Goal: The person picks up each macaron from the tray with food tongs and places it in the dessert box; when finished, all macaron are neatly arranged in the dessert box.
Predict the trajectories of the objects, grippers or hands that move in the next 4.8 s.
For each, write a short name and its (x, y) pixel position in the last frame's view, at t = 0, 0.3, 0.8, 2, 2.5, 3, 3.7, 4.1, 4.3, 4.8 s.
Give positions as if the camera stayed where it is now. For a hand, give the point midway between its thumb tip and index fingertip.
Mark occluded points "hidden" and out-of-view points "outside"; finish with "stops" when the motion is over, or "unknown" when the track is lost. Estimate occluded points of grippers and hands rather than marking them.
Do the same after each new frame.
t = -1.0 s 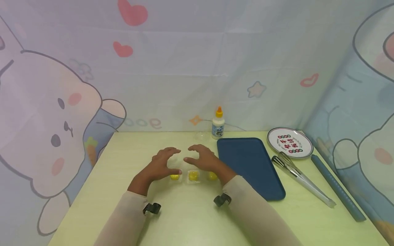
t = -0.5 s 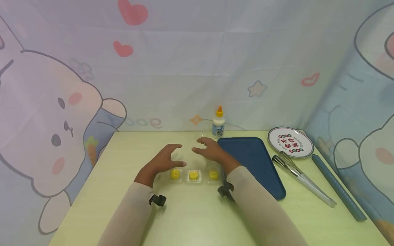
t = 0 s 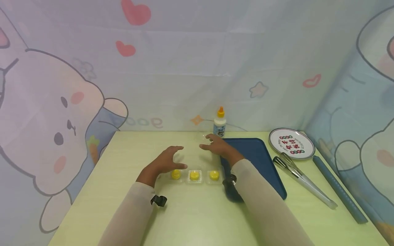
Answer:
clear plastic dessert box lid: (203, 136) (203, 136) (203, 137) (188, 145) (181, 150) (181, 156) (178, 161) (175, 159) (173, 159) (167, 163)
left hand: (184, 154) (180, 157) (180, 160) (177, 148) (174, 147) (173, 150) (170, 156) (170, 157) (168, 157) (162, 161)
right hand: (202, 140) (202, 141) (201, 140) (192, 148) (188, 153) (188, 150) (185, 156) (181, 157) (179, 157) (172, 161)

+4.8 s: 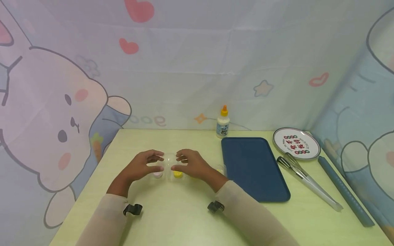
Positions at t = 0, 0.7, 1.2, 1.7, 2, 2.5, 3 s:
clear plastic dessert box lid: (169, 161) (158, 167) (158, 169) stops
left hand: (165, 159) (155, 163) (154, 165) stops
right hand: (174, 159) (164, 165) (163, 167) stops

